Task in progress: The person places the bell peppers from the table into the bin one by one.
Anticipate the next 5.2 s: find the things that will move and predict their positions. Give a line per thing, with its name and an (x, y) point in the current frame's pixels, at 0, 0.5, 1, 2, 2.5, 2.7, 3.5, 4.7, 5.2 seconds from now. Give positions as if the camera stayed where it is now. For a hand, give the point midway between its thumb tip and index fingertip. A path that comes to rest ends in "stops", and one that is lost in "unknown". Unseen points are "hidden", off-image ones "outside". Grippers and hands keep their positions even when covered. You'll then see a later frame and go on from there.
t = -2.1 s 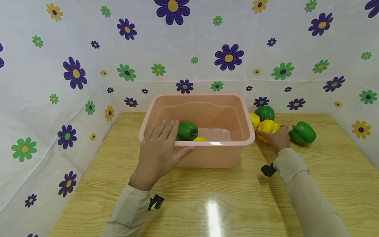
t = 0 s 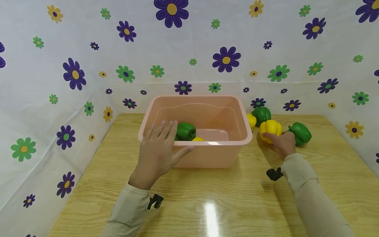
yellow bell pepper: (271, 130) (273, 123) (275, 118) (267, 108) (262, 106) (260, 106) (254, 105) (251, 103) (250, 103)
right hand: (261, 132) (261, 125) (262, 120) (255, 110) (249, 108) (246, 108) (244, 107) (239, 106) (239, 106)

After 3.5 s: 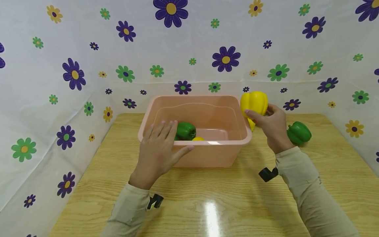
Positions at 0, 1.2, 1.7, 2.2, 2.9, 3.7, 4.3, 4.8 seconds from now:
yellow bell pepper: (254, 104) (250, 102) (250, 102) (248, 102) (245, 102) (242, 103) stops
right hand: (244, 107) (239, 106) (239, 105) (237, 105) (234, 105) (233, 106) stops

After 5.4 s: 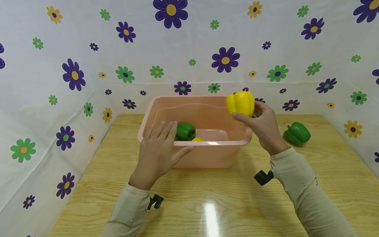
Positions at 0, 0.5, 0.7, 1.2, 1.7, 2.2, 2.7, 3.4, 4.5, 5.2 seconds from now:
yellow bell pepper: (240, 105) (240, 105) (239, 105) (238, 105) (238, 105) (238, 106) (217, 133) stops
right hand: (232, 108) (232, 108) (231, 108) (231, 108) (231, 108) (230, 108) (232, 109) (232, 108) (250, 103) (264, 107)

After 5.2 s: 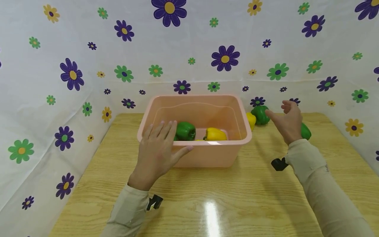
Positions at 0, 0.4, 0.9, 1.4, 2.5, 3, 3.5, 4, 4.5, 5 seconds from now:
green bell pepper: (304, 132) (304, 132) (304, 132) (304, 132) (304, 132) (304, 132) (296, 129) stops
right hand: (264, 106) (264, 110) (265, 116) (273, 114) (282, 120) (284, 124) (287, 126) stops

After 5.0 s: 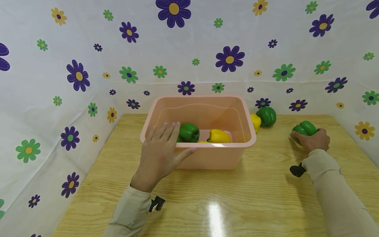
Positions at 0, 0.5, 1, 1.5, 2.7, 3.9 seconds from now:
green bell pepper: (305, 130) (306, 130) (306, 131) (308, 132) (310, 115) (296, 93)
right hand: (294, 130) (295, 129) (293, 130) (295, 131) (295, 112) (281, 93)

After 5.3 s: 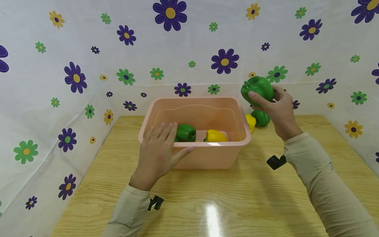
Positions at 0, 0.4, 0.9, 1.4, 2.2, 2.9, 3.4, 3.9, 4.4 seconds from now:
green bell pepper: (258, 91) (253, 92) (247, 92) (200, 135) stops
right hand: (245, 91) (242, 92) (237, 93) (236, 93) (241, 92) (251, 97) (248, 107) (245, 113) (243, 115)

